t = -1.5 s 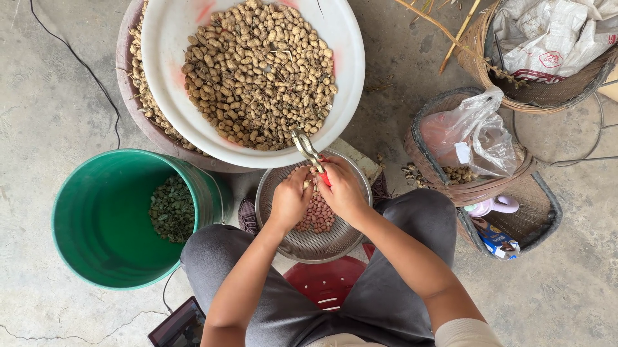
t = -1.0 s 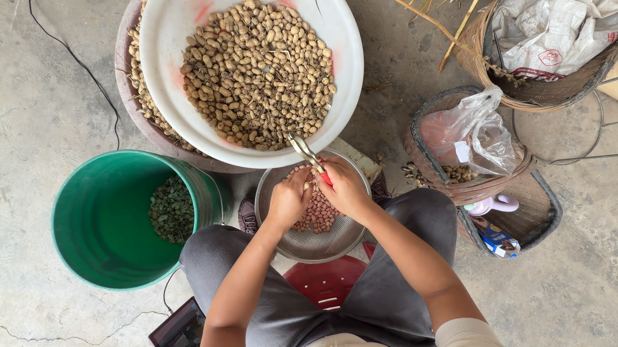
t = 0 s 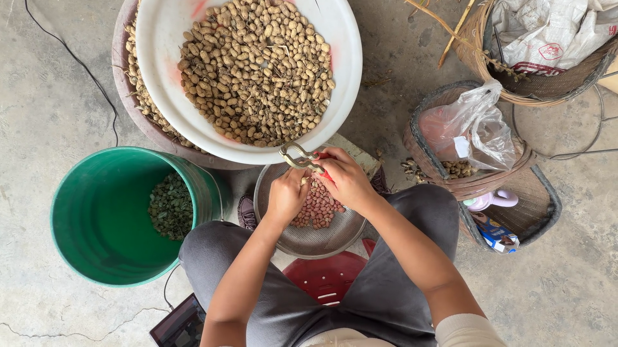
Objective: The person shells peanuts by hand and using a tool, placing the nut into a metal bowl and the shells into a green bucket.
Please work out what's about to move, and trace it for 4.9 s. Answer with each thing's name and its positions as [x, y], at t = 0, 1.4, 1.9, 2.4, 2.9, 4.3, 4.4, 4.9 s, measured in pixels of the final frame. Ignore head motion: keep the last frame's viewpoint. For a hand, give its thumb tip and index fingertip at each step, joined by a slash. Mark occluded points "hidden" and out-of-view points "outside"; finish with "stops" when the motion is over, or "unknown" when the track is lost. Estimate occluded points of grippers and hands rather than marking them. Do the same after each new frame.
red-handled metal nut pliers: [312, 163] [298, 179] [301, 189] [308, 176] [310, 178] [188, 169] [186, 170] [254, 168]
peanut pod: hidden hidden hidden hidden hidden [186, 188] [184, 183] [234, 188]
left hand: [306, 180]/[305, 169] [311, 179]/[311, 186] [300, 200]/[303, 200] [290, 194]/[296, 186] [295, 195]/[299, 188] [179, 207]/[176, 204] [188, 205]/[186, 206] [249, 199]/[238, 187]
right hand: [317, 176]/[317, 161] [317, 183]/[313, 173] [320, 197]/[315, 186] [322, 186]/[321, 177] [326, 187]/[324, 178] [195, 188]/[194, 177] [196, 189]/[193, 178] [251, 196]/[256, 190]

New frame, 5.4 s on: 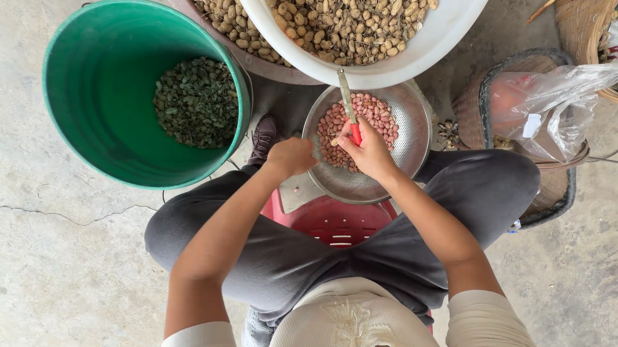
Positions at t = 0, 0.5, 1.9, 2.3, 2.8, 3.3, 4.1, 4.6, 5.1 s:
red-handled metal nut pliers: [350, 110] [352, 116] [356, 125] [356, 126] [348, 139] [364, 141] stops
peanut pod: [334, 142] [337, 141] [340, 148] [341, 149] [333, 166] [345, 170] [354, 147] stops
left hand: [315, 162]/[307, 155] [295, 195]/[294, 193] [292, 190]/[292, 192] [275, 177]/[276, 177] [304, 169]/[312, 155] [343, 175]/[341, 170] [351, 155]/[349, 147] [354, 153]/[352, 145] [355, 148]/[355, 145]
right hand: [338, 139]/[345, 136] [342, 138]/[346, 134] [344, 147]/[351, 141] [346, 148]/[351, 144] [337, 166]/[345, 158] [350, 168]/[359, 161] [356, 160]/[363, 154] [352, 159]/[365, 157] [356, 159]/[368, 153]

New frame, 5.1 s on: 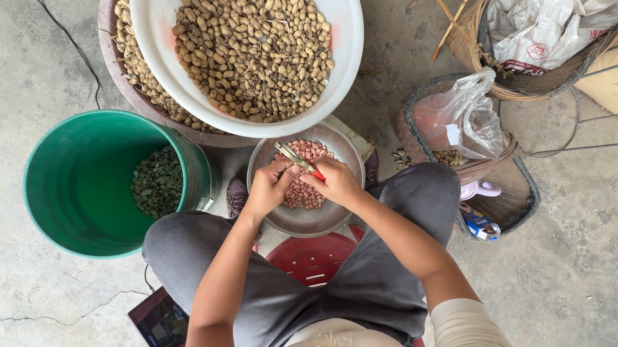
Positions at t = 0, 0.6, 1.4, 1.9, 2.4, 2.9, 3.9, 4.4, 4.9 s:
red-handled metal nut pliers: [305, 165] [304, 164] [301, 162] [308, 160] [311, 154] [311, 153] [316, 157] [314, 155] [305, 163]
peanut pod: [297, 167] [298, 166] [298, 164] [296, 162] [304, 168] [307, 193] [305, 168] stops
left hand: [297, 170]/[299, 167] [300, 175]/[294, 163] [300, 169]/[294, 165] [298, 166]/[291, 159] [298, 171]/[299, 179] [303, 186]/[296, 201] [302, 170]/[304, 166] [298, 170]/[299, 167] [301, 172]/[299, 170]
right hand: [302, 179]/[314, 171] [302, 175]/[317, 170] [305, 173]/[314, 168] [303, 172]/[314, 168] [310, 179]/[303, 163] [320, 177]/[304, 161] [305, 174]/[310, 173] [307, 170]/[308, 170] [300, 178]/[311, 178]

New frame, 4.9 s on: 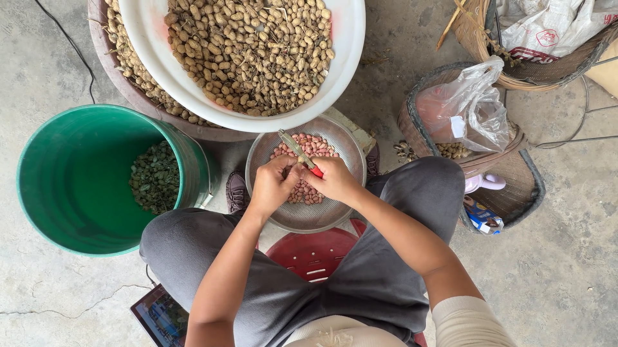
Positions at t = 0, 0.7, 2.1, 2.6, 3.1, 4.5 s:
red-handled metal nut pliers: [304, 157] [305, 159] [318, 140] [314, 148] [311, 153] [318, 146]
right hand: [299, 173]/[311, 173] [302, 171]/[314, 165] [309, 156]/[309, 160] [310, 164]/[315, 158] [311, 171]/[314, 168] [314, 163]/[310, 164]

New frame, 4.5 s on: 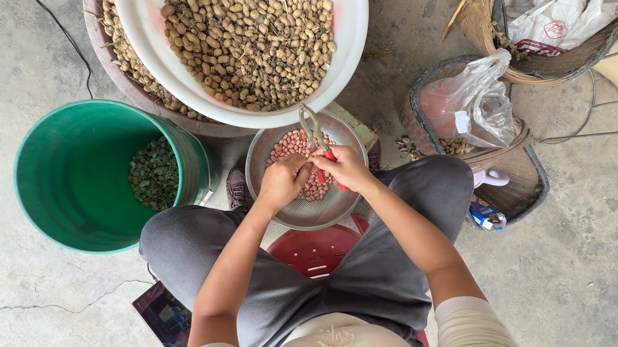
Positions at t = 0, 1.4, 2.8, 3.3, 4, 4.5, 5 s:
red-handled metal nut pliers: [320, 144] [322, 138] [321, 131] [323, 132] [305, 135] [306, 145] [321, 132]
left hand: [308, 169]/[309, 165] [308, 162]/[309, 167] [302, 158]/[298, 149] [303, 153]/[298, 147] [162, 179]/[149, 166] [290, 172]/[279, 149] [318, 173]/[302, 138]
right hand: [316, 160]/[312, 162] [314, 159]/[314, 156] [319, 146]/[315, 148] [319, 149]/[317, 148] [304, 152]/[304, 152] [306, 162]/[310, 162] [313, 162]/[317, 150]

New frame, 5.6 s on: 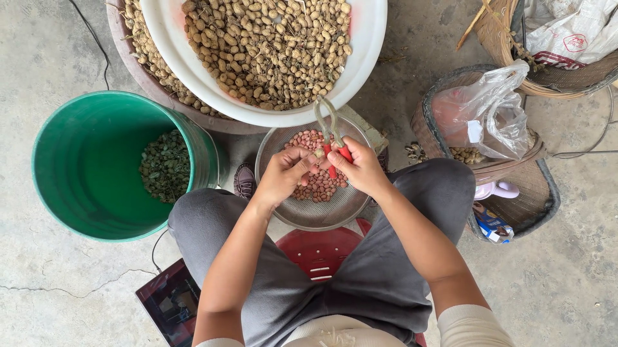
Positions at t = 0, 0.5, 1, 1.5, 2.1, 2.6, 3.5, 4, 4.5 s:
red-handled metal nut pliers: [332, 138] [317, 149] [317, 147] [317, 147] [318, 158] [318, 162] [329, 134] [336, 136] [329, 132]
peanut pod: [319, 153] [316, 161] [316, 157] [317, 157] [314, 167] [308, 175] [321, 150] [327, 159] [323, 152]
right hand: [329, 155]/[332, 155] [316, 168]/[330, 169] [315, 165]/[329, 166] [315, 166]/[329, 170] [316, 175]/[317, 178] [320, 176]/[313, 180] [324, 155]/[325, 146] [334, 161]/[330, 154] [329, 154]/[323, 149]

